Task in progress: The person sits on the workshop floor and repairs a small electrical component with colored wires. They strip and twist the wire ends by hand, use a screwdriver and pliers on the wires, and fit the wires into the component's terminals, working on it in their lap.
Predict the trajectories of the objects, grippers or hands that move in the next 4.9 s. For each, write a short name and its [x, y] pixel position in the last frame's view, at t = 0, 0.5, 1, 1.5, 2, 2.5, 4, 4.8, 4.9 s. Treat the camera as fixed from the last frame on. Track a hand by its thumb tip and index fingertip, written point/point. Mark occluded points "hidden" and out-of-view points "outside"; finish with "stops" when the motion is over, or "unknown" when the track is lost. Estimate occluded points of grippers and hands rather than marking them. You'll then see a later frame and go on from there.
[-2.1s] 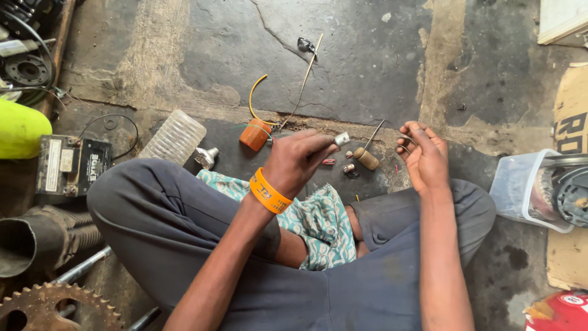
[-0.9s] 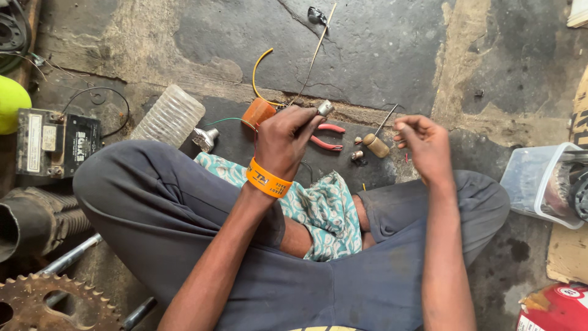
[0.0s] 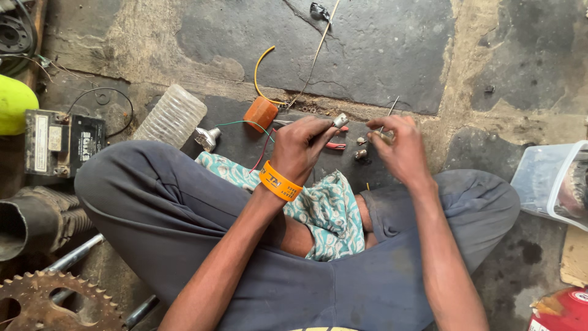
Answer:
metal bulb socket with red and green wires: [340, 120] [353, 139] [358, 149] [370, 158] [368, 156] [367, 158] [363, 156] stops
small light bulb: [360, 154] [373, 148] [386, 141] [400, 135] [385, 151] [382, 155] hidden hidden hidden
left hand: [335, 130]/[333, 123] [344, 150]/[349, 145] [350, 159]/[350, 144] [358, 170]/[358, 156] [356, 167]/[356, 157] [357, 168]/[357, 160] [354, 168]/[356, 155] [356, 171]/[349, 162] [357, 170]/[351, 162]
right hand: [371, 137]/[371, 126] [357, 154]/[353, 148] [366, 147]/[362, 138] [405, 147]/[404, 130] [386, 160]/[386, 144] [382, 164]/[382, 147] [375, 159]/[374, 145] [372, 163]/[370, 150] [373, 162]/[372, 150]

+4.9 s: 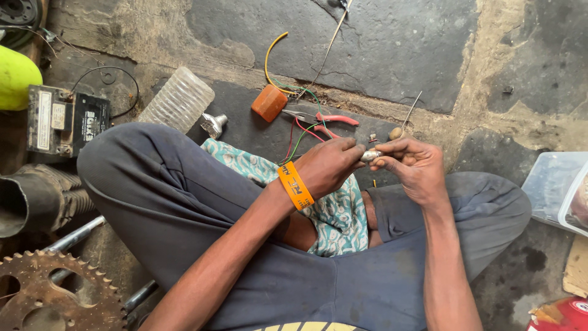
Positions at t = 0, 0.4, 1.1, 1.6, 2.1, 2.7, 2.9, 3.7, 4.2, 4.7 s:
metal bulb socket with red and green wires: [370, 156] [384, 145] [389, 140] [424, 126] [466, 125] [398, 121] [402, 121] [390, 130] [380, 131] [390, 127]
left hand: [363, 166]/[358, 157] [369, 156]/[366, 146] [361, 151]/[361, 137] [352, 141]/[352, 127] [315, 125]/[314, 117] [306, 109]/[304, 83] [306, 110]/[307, 92] [260, 110]/[271, 68] [232, 65]/[229, 61] [256, 72]/[256, 75]
right hand: [380, 158]/[379, 146] [396, 151]/[399, 134] [397, 147]/[399, 132] [441, 125]/[432, 121] [485, 124]/[470, 128] [406, 128]/[402, 120] [406, 131]/[406, 120] [391, 139]/[394, 124] [384, 140]/[387, 127] [399, 130]/[400, 119]

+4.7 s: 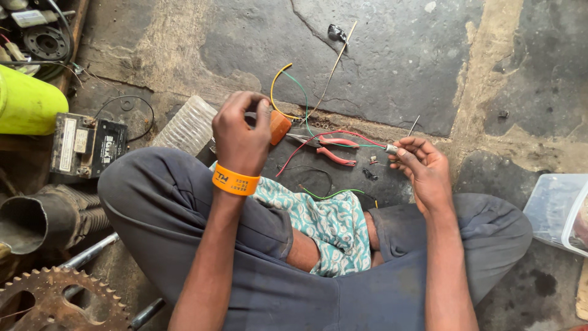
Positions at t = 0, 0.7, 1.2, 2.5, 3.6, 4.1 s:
metal bulb socket with red and green wires: [391, 149] [375, 159] [374, 162] [374, 165] [365, 183] [369, 181]
left hand: [263, 99]/[263, 102] [363, 173]/[366, 151] [359, 171]/[360, 160] [361, 170]/[362, 165] [356, 187]/[354, 185] [359, 187]/[361, 181]
right hand: [400, 152]/[401, 141] [386, 165]/[385, 150] [385, 165]/[383, 152] [384, 167]/[381, 151] [374, 178]/[367, 159] [378, 175]/[368, 163]

